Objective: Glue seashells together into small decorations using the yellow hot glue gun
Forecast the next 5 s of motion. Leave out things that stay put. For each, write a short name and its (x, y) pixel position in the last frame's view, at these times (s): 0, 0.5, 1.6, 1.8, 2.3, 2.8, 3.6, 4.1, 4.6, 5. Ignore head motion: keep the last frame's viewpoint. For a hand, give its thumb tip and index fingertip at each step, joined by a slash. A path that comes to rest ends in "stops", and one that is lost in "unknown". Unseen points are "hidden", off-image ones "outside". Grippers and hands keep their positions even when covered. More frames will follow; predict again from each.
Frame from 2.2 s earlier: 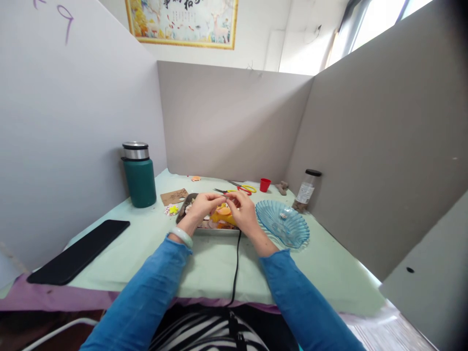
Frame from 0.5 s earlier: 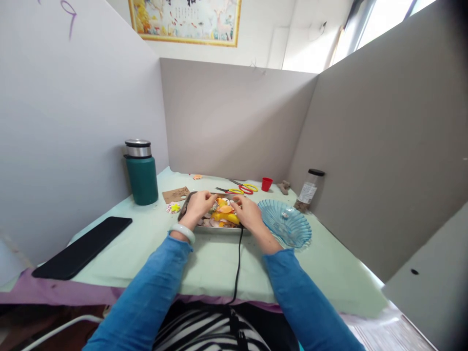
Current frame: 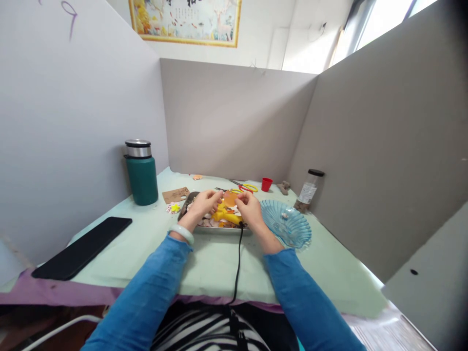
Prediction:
orange scallop shell: (230, 199) (226, 205) (225, 207) (225, 208) (226, 209) (227, 209) (227, 205) (226, 208) (228, 204) (225, 200)
left hand: (225, 194)/(221, 201) (229, 197)/(224, 203) (230, 196)/(226, 201) (229, 199)/(225, 202) (228, 199)/(224, 204) (229, 198)/(223, 206) (231, 199)/(227, 201) (232, 201)/(230, 203) (230, 198)/(229, 202) (229, 193)/(228, 199)
right hand: (237, 200)/(237, 199) (230, 201)/(232, 206) (230, 203)/(232, 211) (231, 203)/(233, 211) (233, 205)/(234, 211) (234, 205)/(235, 210) (233, 197)/(233, 197) (232, 199)/(230, 199) (234, 196)/(234, 192) (227, 203)/(225, 199)

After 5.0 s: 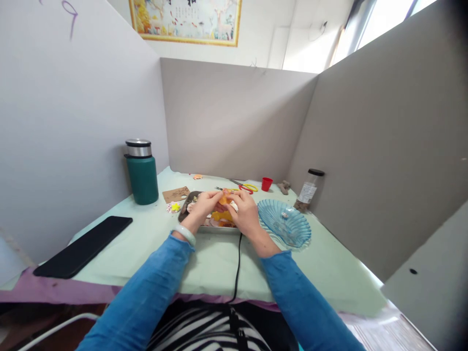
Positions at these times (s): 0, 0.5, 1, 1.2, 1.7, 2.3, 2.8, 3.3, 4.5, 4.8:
orange scallop shell: (225, 199) (232, 193) (228, 198) (229, 201) (228, 197) (230, 195) (230, 190) (230, 192) (231, 200) (231, 198)
left hand: (229, 192)/(228, 198) (226, 192)/(224, 197) (230, 195)/(227, 198) (232, 198)/(228, 202) (231, 198)/(225, 198) (233, 199)/(229, 194) (229, 200)/(226, 191) (229, 198)/(227, 187) (234, 203)/(236, 197) (230, 198)/(233, 190)
right hand: (227, 203)/(225, 198) (237, 196)/(235, 196) (230, 198)/(230, 197) (234, 196)/(233, 194) (232, 197)/(230, 196) (235, 198)/(230, 199) (229, 201)/(227, 198) (229, 200)/(228, 199) (233, 201)/(231, 203) (237, 197)/(237, 200)

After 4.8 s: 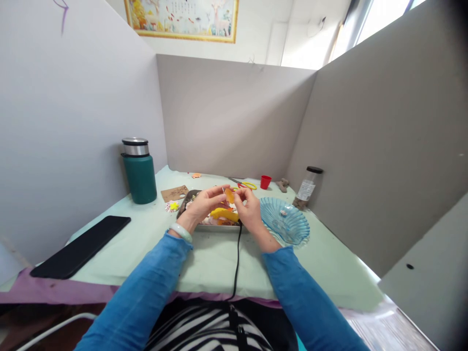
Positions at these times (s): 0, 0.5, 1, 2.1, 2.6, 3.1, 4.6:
orange scallop shell: (230, 196) (229, 192) (231, 192) (229, 195) (229, 196) (265, 198) (273, 208)
yellow hot glue gun: (226, 214) (226, 214) (226, 214) (226, 214) (226, 214) (226, 214) (241, 186)
left hand: (228, 196)/(232, 188) (224, 190)/(230, 185) (225, 193)/(224, 190) (229, 197)/(222, 200) (230, 197)/(225, 200) (225, 193)/(220, 197) (199, 201)/(203, 200)
right hand: (236, 195)/(235, 197) (235, 197)/(228, 195) (235, 195)/(232, 195) (234, 194)/(234, 193) (225, 200)/(229, 193) (264, 202)/(268, 203) (241, 189)/(242, 188)

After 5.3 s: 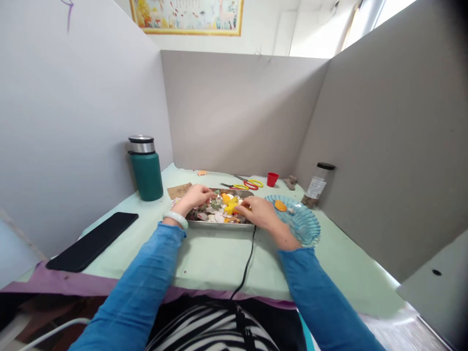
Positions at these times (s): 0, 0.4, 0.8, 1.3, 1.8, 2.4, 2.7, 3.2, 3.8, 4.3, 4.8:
yellow hot glue gun: (233, 206) (227, 210) (227, 210) (227, 210) (227, 210) (234, 207) (237, 194) (247, 185) (245, 189) (237, 202) (232, 205)
orange scallop shell: (226, 198) (226, 198) (226, 198) (223, 200) (223, 198) (225, 198) (225, 198) (224, 193) (224, 188) (202, 187) (205, 187)
left hand: (215, 196)/(212, 201) (219, 196)/(213, 203) (210, 196)/(208, 199) (205, 201)/(208, 200) (222, 202)/(219, 208) (214, 199)/(218, 198) (210, 197)/(212, 197) (228, 197)/(229, 198) (222, 189)/(223, 188) (204, 180)/(198, 178) (208, 187)/(206, 171)
right hand: (238, 205)/(241, 208) (226, 201)/(223, 200) (230, 196)/(228, 194) (220, 205)/(214, 203) (226, 198)/(222, 197) (235, 217)/(239, 208) (240, 200)/(241, 192) (246, 188)/(247, 183) (244, 192)/(246, 188) (241, 207)/(241, 204) (230, 200)/(232, 198)

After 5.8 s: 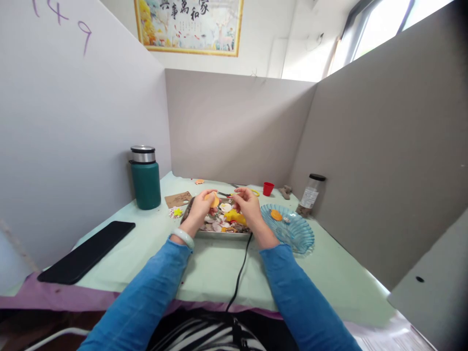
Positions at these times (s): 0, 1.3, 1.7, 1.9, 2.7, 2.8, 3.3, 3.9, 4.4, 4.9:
orange scallop shell: (214, 202) (222, 205) stops
left hand: (217, 195)/(217, 192) (232, 199)/(229, 201) stops
right hand: (234, 196)/(235, 191) (232, 198)/(231, 203) stops

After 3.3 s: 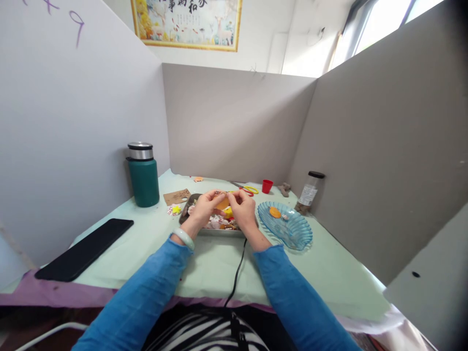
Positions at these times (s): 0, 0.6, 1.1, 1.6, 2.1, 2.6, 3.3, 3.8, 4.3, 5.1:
yellow hot glue gun: (228, 212) (228, 212) (228, 212) (228, 212) (228, 212) (228, 212) (230, 213) (242, 192) stops
orange scallop shell: (222, 203) (222, 204) (222, 205) (221, 205) (221, 204) (221, 204) (218, 203) (213, 201) stops
left hand: (228, 195)/(227, 196) (230, 198)/(226, 197) (228, 197)/(227, 197) (227, 197)/(226, 198) (227, 195)/(228, 197) (227, 196)/(227, 196) (223, 193)/(222, 192) (218, 192)/(213, 192) stops
right hand: (230, 194)/(231, 200) (230, 194)/(230, 199) (230, 194)/(231, 201) (229, 195)/(230, 202) (230, 195)/(231, 201) (229, 195)/(230, 201) (231, 207)/(236, 210) (238, 197)/(243, 198) (234, 200)/(234, 207) (232, 201)/(240, 212)

